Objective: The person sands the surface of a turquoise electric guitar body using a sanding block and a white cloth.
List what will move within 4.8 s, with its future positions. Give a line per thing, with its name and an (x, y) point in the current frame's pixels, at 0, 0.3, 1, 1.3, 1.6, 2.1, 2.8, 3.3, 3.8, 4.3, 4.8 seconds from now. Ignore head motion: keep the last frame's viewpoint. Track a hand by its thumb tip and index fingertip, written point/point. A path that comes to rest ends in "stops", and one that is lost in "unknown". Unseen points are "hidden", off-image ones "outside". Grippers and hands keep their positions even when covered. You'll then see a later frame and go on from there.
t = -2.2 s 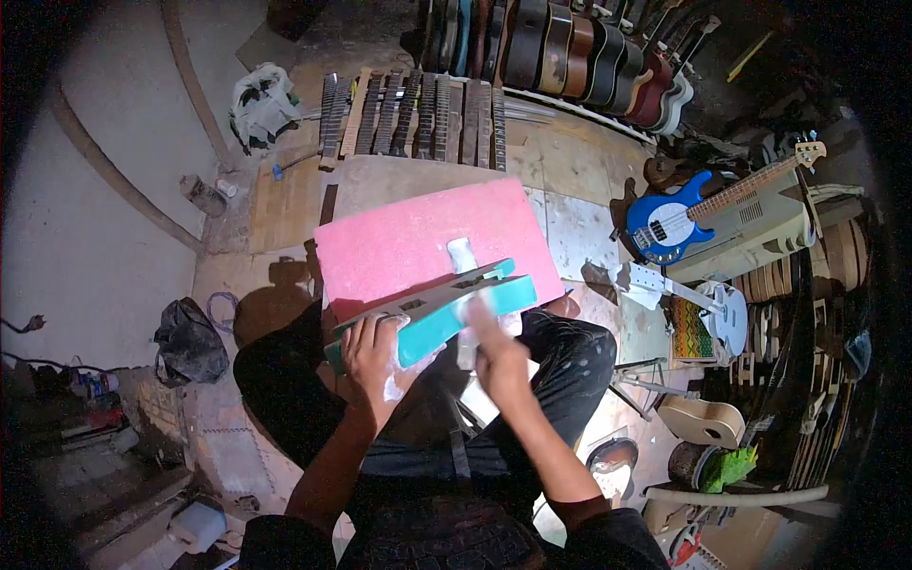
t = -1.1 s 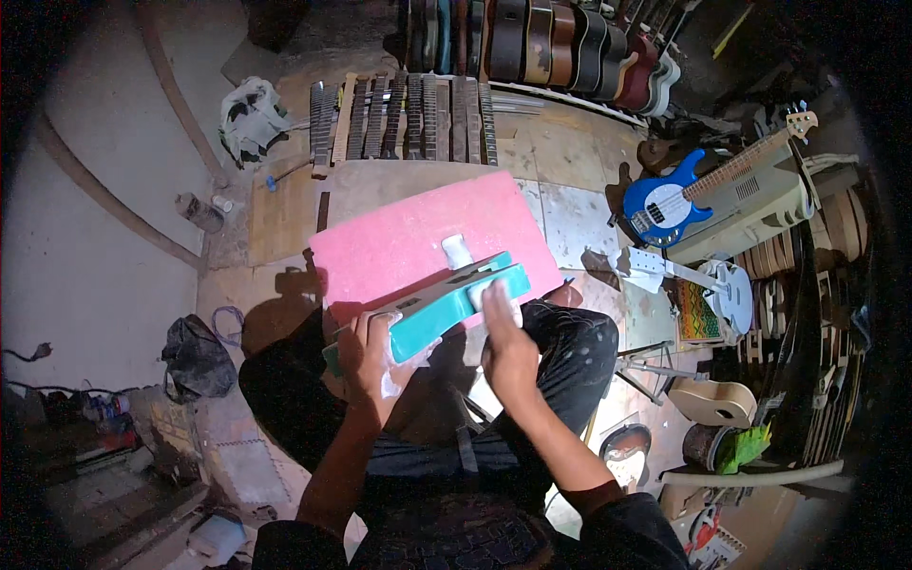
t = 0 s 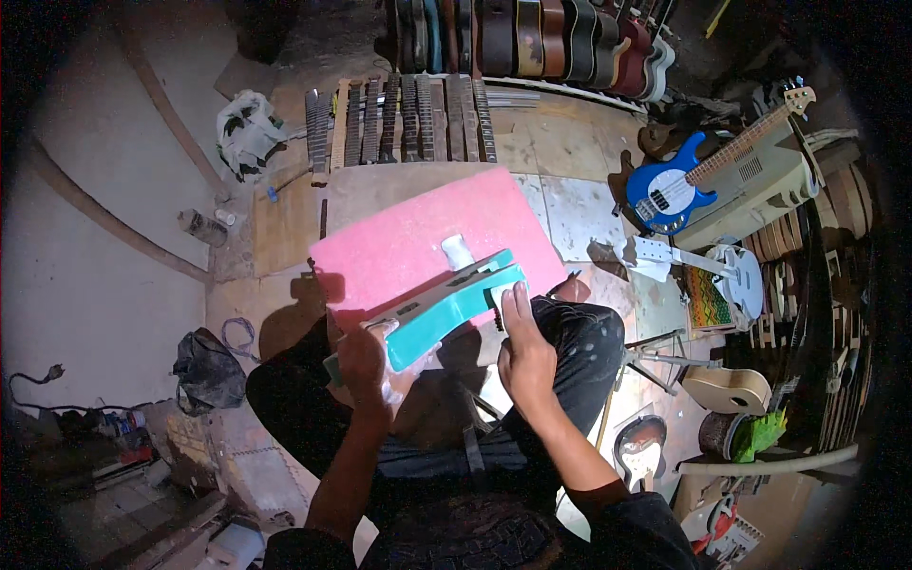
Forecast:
white sanding block: (506, 301) (505, 293) (473, 287) (424, 327) (419, 334) (451, 305) (447, 309) (413, 347) (451, 308) (421, 337) (437, 326)
left hand: (417, 346)/(382, 328) (418, 346)/(382, 319) (413, 340)/(385, 320) (414, 341)/(390, 316) stops
right hand: (518, 338)/(512, 288) (515, 333)/(508, 284) (486, 329)/(473, 282) (454, 360)/(423, 316) (446, 365)/(418, 323) (458, 344)/(441, 297) (455, 360)/(431, 312) (439, 396)/(400, 357) (465, 346)/(440, 304) (440, 380)/(407, 337) (456, 368)/(427, 328)

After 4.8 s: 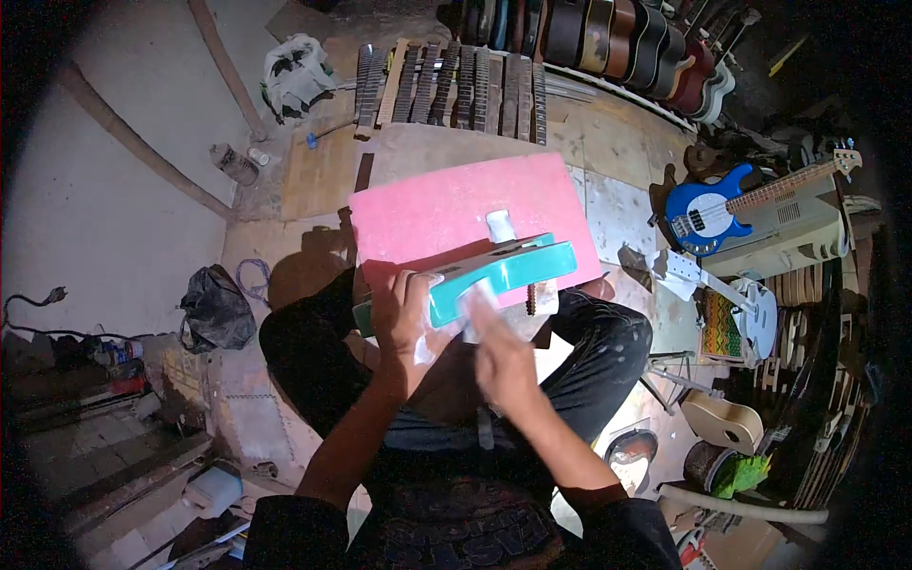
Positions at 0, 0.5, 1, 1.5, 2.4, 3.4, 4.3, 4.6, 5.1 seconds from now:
turquoise electric guitar body: (463, 285) (461, 285) (464, 286) (463, 287) (461, 283) (460, 283) (465, 281) (465, 281) (456, 238)
white sanding block: (477, 299) (491, 288) (499, 286) (498, 266) (496, 284) (488, 273) (543, 253) (535, 252) (538, 269)
left hand: (449, 309)/(431, 282) (446, 309)/(433, 280) (459, 310)/(433, 281) (459, 307)/(431, 275) (450, 304)/(422, 271) (460, 302)/(430, 271) (467, 301)/(430, 271) (462, 302)/(428, 271) (439, 239)/(391, 218)
right hand: (487, 345)/(468, 300) (493, 339)/(483, 283) (510, 329)/(494, 280) (501, 312)/(493, 261) (504, 324)/(494, 273) (502, 312)/(490, 262) (538, 298)/(533, 251) (547, 289)/(541, 248) (546, 281)/(547, 268)

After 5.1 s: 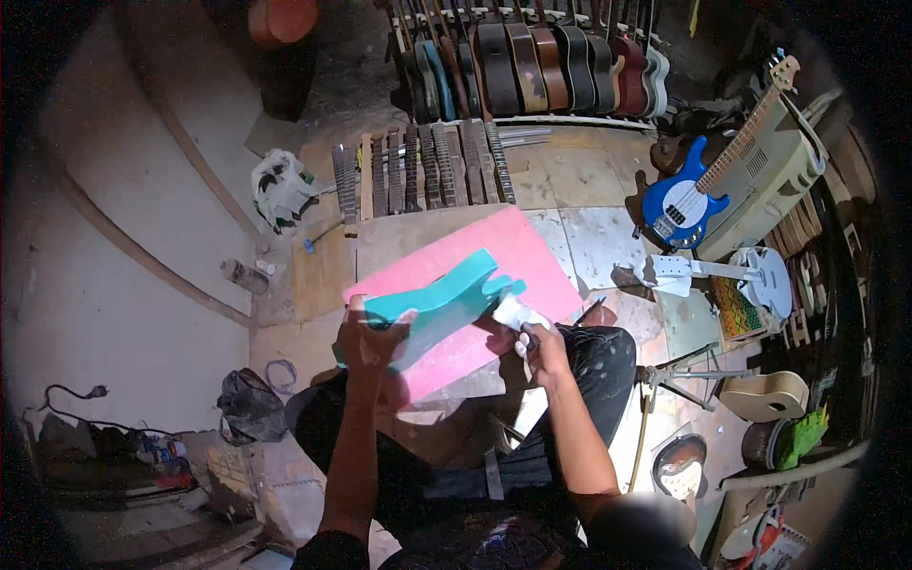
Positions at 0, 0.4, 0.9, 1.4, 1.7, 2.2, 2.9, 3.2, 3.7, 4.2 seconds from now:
turquoise electric guitar body: (428, 308) (428, 303) (428, 302) (431, 317) (436, 343) stops
white sanding block: (516, 315) (505, 316) (509, 329) (510, 339) (504, 337) (479, 327) (472, 334) (468, 337) (448, 370) (441, 345)
left hand: (412, 312)/(371, 303) (392, 291)/(364, 291) (388, 289)/(360, 289) (426, 330)/(388, 322) (450, 356)/(412, 344) (462, 372)/(424, 354) (457, 377)/(428, 355) (453, 379)/(427, 355) (444, 374)/(422, 352) (432, 369)/(416, 351)
right hand: (525, 323)/(524, 312) (512, 320)/(510, 314) (515, 321)/(514, 316) (493, 350)/(503, 333) (495, 350)/(496, 323) (494, 361)/(472, 326) (490, 370)/(465, 330) (480, 381)/(462, 335) (466, 402)/(440, 362) (462, 385)/(437, 348)

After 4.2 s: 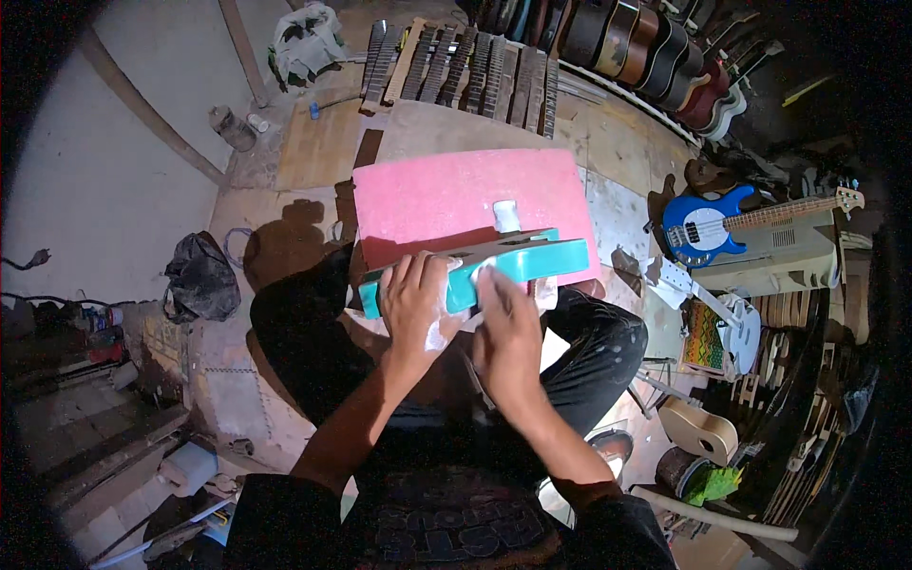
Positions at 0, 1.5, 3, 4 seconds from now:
white sanding block: (486, 274) (469, 251) (476, 270) (551, 245)
left hand: (458, 295)/(449, 269) (453, 275)/(441, 253) (455, 278)/(442, 254) (482, 284)/(448, 249)
right hand: (492, 326)/(484, 277) (474, 306)/(462, 259) (486, 320)/(474, 274) (546, 296)/(537, 251)

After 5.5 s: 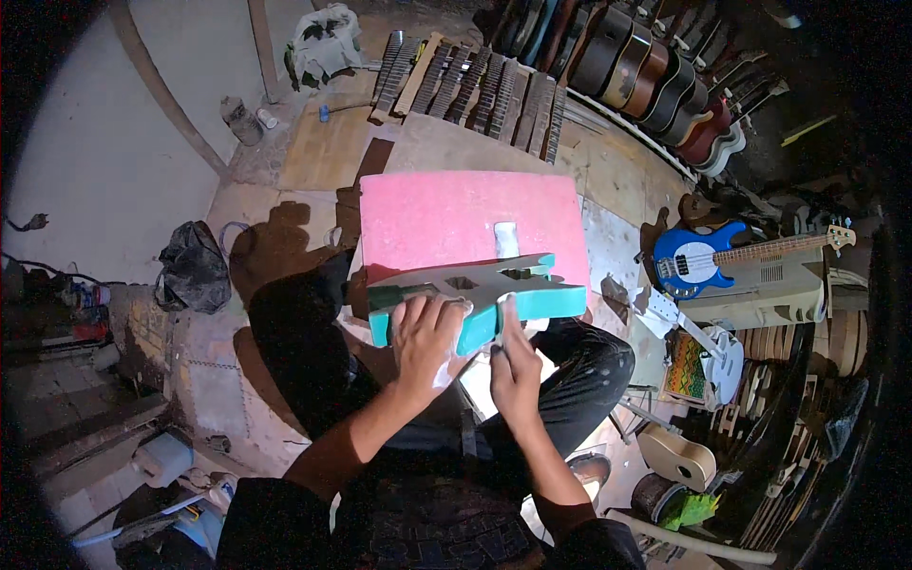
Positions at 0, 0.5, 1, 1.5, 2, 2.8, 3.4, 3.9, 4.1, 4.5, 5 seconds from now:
white sanding block: (507, 309) (495, 331) (513, 323) (485, 360) (513, 327) (575, 318) (491, 354) (482, 370) (508, 328) (488, 339) (495, 335)
left hand: (482, 341)/(463, 308) (472, 354)/(467, 325) (477, 373)/(462, 325) (468, 375)/(470, 334) (471, 372)/(477, 330) (484, 372)/(473, 327) (478, 375)/(475, 329) (473, 370)/(479, 326) (474, 365)/(476, 319) (477, 360)/(472, 310) (477, 362)/(475, 308)
right hand: (504, 352)/(504, 305) (499, 371)/(495, 323) (523, 368)/(503, 323) (515, 387)/(477, 352) (531, 370)/(504, 335) (577, 362)/(564, 322) (510, 385)/(485, 347) (507, 399)/(475, 359) (515, 377)/(498, 331) (496, 379)/(487, 336) (501, 376)/(490, 334)

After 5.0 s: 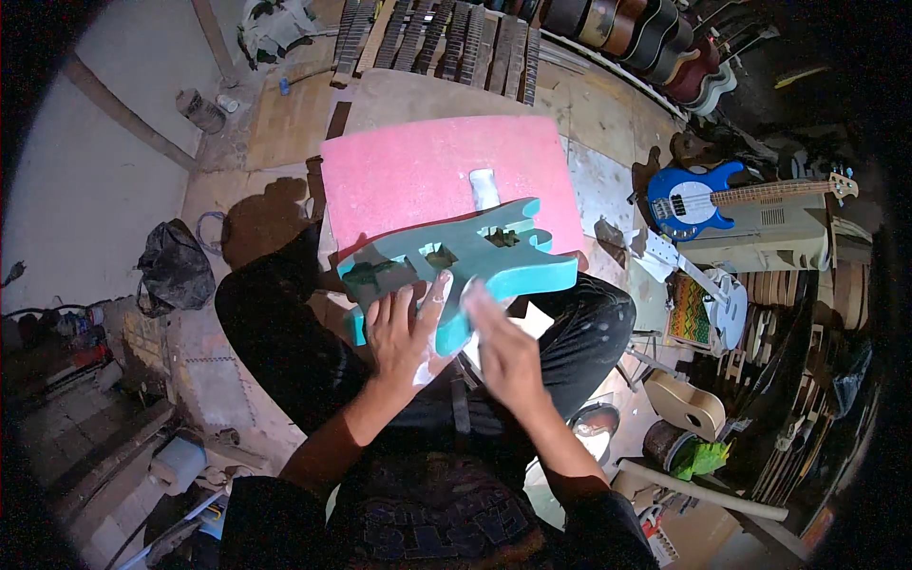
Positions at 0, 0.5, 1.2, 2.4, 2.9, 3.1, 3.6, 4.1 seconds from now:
turquoise electric guitar body: (452, 271) (451, 269) (452, 262) (453, 260) (450, 249) stops
white sanding block: (475, 296) (475, 292) (466, 290) (454, 287) (449, 264) (447, 265) (439, 282) (426, 265)
left hand: (459, 327)/(447, 270) (456, 316)/(440, 258) (455, 311)/(433, 255) (446, 298)/(430, 251) (433, 282)/(422, 251) (435, 279)/(421, 254) (429, 275)/(418, 252) (426, 267)/(417, 244)
right hand: (486, 341)/(468, 296) (484, 341)/(469, 290) (477, 337)/(461, 288) (464, 341)/(447, 290) (457, 325)/(437, 269) (455, 321)/(442, 262) (452, 339)/(431, 284) (446, 320)/(422, 264)

